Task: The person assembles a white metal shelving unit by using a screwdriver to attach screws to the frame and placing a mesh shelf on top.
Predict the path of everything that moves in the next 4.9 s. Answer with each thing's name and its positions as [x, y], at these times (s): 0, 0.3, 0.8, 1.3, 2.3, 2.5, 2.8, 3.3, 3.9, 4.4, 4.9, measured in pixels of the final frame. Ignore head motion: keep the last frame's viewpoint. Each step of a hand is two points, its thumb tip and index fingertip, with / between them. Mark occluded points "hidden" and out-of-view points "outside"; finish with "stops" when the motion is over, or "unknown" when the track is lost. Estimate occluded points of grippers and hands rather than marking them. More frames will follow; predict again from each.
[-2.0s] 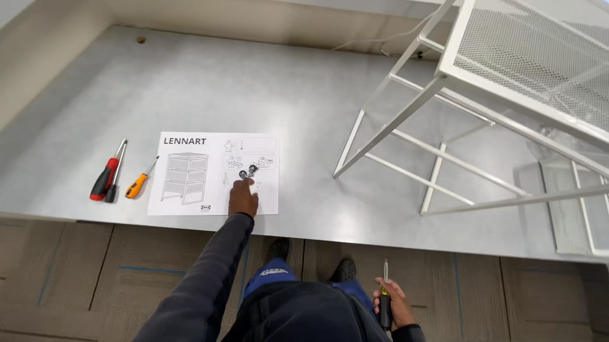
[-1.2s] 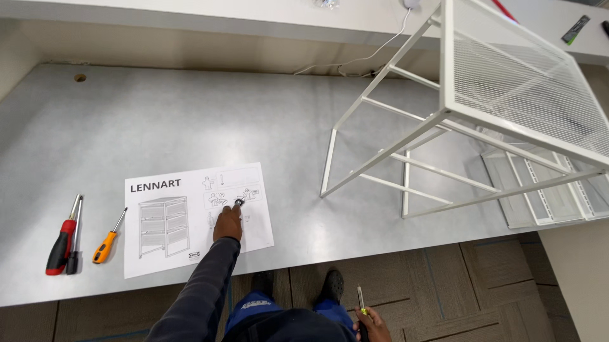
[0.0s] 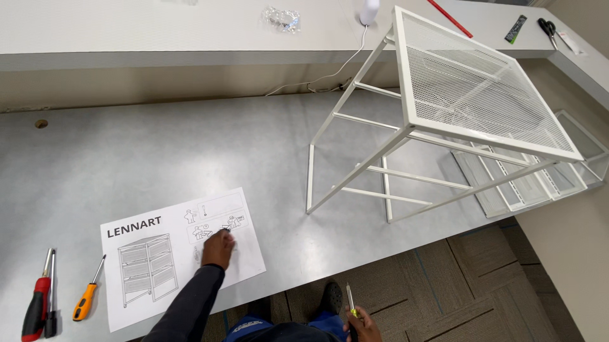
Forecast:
black and yellow-green screwdriver: [353, 314] [341, 289] [338, 269] [342, 269] [355, 270] [356, 270] [364, 278] [370, 277] [394, 256] [413, 198] [409, 185]
small metal screw: hidden hidden [311, 234] [315, 232] [356, 245] [358, 245] [366, 253] [369, 250] [398, 210] [417, 148] [417, 134]
left hand: [230, 241]/[231, 241] [286, 227]/[284, 225] [308, 231]/[309, 229] [311, 226]/[311, 225] [358, 235]/[365, 217] [376, 166]/[377, 151] [407, 115]/[418, 100] [419, 127]/[421, 92] [420, 132]/[421, 98] [419, 132]/[426, 114] [413, 130]/[424, 112]
right hand: [347, 310]/[345, 306] [341, 292]/[339, 272] [331, 274]/[327, 248] [334, 274]/[333, 247] [345, 275]/[340, 265] [348, 275]/[344, 255] [356, 282]/[353, 263] [362, 281]/[355, 260] [388, 256]/[379, 228] [414, 197]/[404, 174] [412, 182]/[404, 163]

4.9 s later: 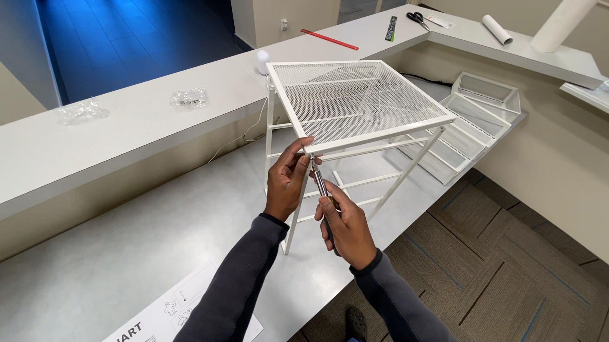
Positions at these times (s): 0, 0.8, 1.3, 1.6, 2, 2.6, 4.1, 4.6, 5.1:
black and yellow-green screwdriver: [325, 199] [331, 203] [332, 184] [342, 190] [346, 188] [348, 194] [344, 206] [341, 211] [339, 219]
small metal screw: [312, 157] [312, 156] [313, 156] [311, 155] [313, 156] [312, 157] [316, 164] [315, 166] [317, 172]
left hand: [307, 155]/[310, 137] [307, 156]/[310, 138] [307, 157]/[310, 138] [306, 157]/[308, 137] [306, 158]/[307, 138] [307, 160]/[310, 143] [309, 166]/[312, 148] [309, 170]/[312, 152] [310, 174]/[315, 157]
right hand: [324, 197]/[316, 183] [330, 203]/[326, 193] [349, 210]/[336, 180] [339, 207]/[338, 182] [348, 202]/[349, 195] [354, 208]/[360, 188] [361, 210]/[337, 216] [355, 216]/[324, 221] [350, 222]/[318, 218]

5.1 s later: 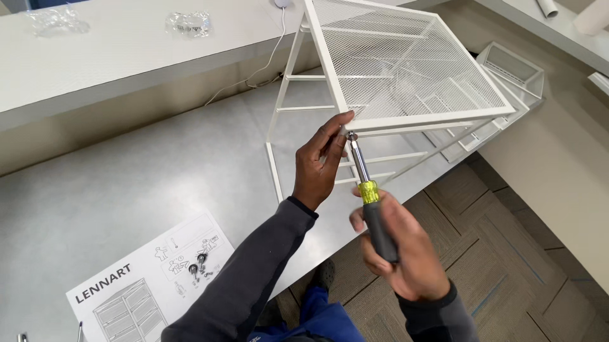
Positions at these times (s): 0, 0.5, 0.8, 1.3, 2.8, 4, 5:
black and yellow-green screwdriver: [369, 194] [370, 195] [368, 189] [363, 180] [360, 167] [355, 169] [353, 167]
small metal screw: [351, 136] [354, 134] [347, 130] [343, 123] [344, 111] stops
left hand: [341, 137]/[349, 116] [343, 140]/[350, 118] [341, 136]/[349, 112] [340, 131]/[344, 107] [359, 212]/[372, 227] [365, 216]/[344, 228] [339, 218]/[355, 227]
right hand: [384, 200]/[343, 189] [375, 212]/[352, 201] [391, 197]/[351, 195] [370, 196]/[352, 197] [376, 170]/[332, 190] [361, 178]/[345, 187] [366, 166]/[358, 182]

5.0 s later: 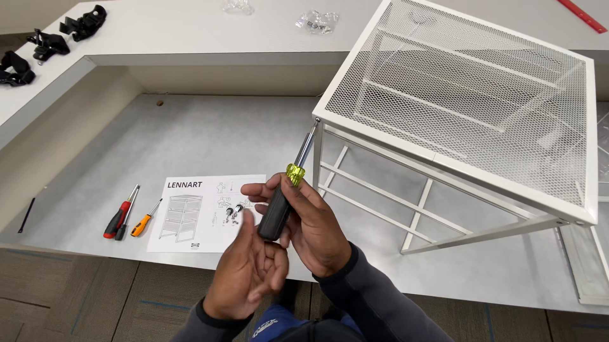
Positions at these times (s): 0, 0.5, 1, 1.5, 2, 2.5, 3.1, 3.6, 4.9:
black and yellow-green screwdriver: [292, 179] [292, 173] [283, 175] [289, 175] [301, 235] [340, 258] [352, 261] [336, 266] [393, 287]
left hand: [252, 214]/[277, 238] [259, 212]/[276, 242] [261, 211]/[269, 232] [286, 219]/[274, 221] [279, 270]/[271, 265] [246, 242]/[242, 239] [240, 223]/[239, 221] [248, 230]/[244, 221] [379, 231]/[365, 229]
right hand: [284, 179]/[270, 190] [281, 179]/[270, 184] [279, 178]/[268, 180] [285, 177]/[271, 180] [295, 231]/[289, 237] [332, 257]/[329, 261] [345, 258]/[342, 259] [329, 262]/[327, 263] [388, 288]/[390, 265]

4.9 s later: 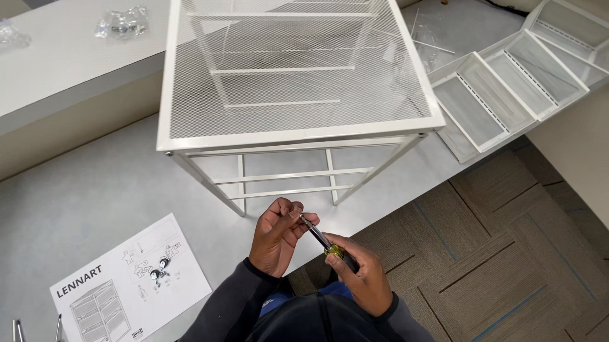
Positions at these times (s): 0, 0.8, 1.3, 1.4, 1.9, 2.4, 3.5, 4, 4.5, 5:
black and yellow-green screwdriver: [334, 251] [374, 249] [391, 248] [394, 247] [399, 239] [407, 228] [422, 198] [423, 206] [447, 204] [443, 205]
small metal screw: [302, 217] [361, 213] [383, 211] [367, 212] [374, 203] [381, 193] [405, 143] [411, 140] [422, 139] [421, 137]
left hand: [298, 212]/[286, 218] [359, 210]/[351, 206] [374, 204]/[372, 201] [371, 199]/[370, 195] [393, 164]/[376, 140] [408, 149]/[402, 123] [388, 142]/[397, 131] [396, 140]/[409, 129] [402, 146]/[415, 130] [400, 147]/[419, 128]
right hand: [330, 256]/[324, 233] [382, 255]/[364, 234] [399, 253]/[381, 232] [401, 252]/[382, 230] [409, 243]/[388, 223] [415, 231]/[395, 212] [426, 203]/[404, 185] [428, 202]/[423, 202] [435, 210]/[444, 194] [438, 235]/[446, 194]

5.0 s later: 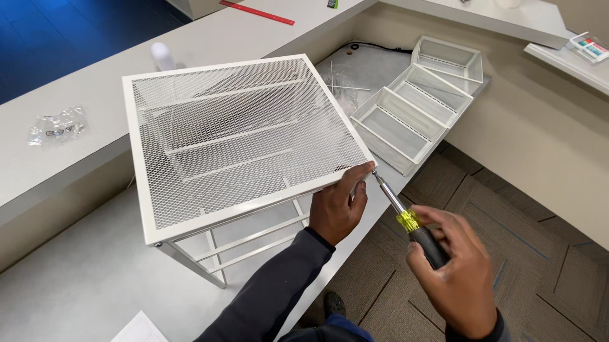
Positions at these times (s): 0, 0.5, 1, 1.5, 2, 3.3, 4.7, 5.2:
right hand: [413, 247]/[407, 212] [430, 252]/[441, 237] [402, 256]/[412, 243] [412, 254]/[432, 240] [413, 246]/[416, 244] [403, 249]/[415, 231] [410, 243]/[410, 224] [409, 241]/[405, 230]

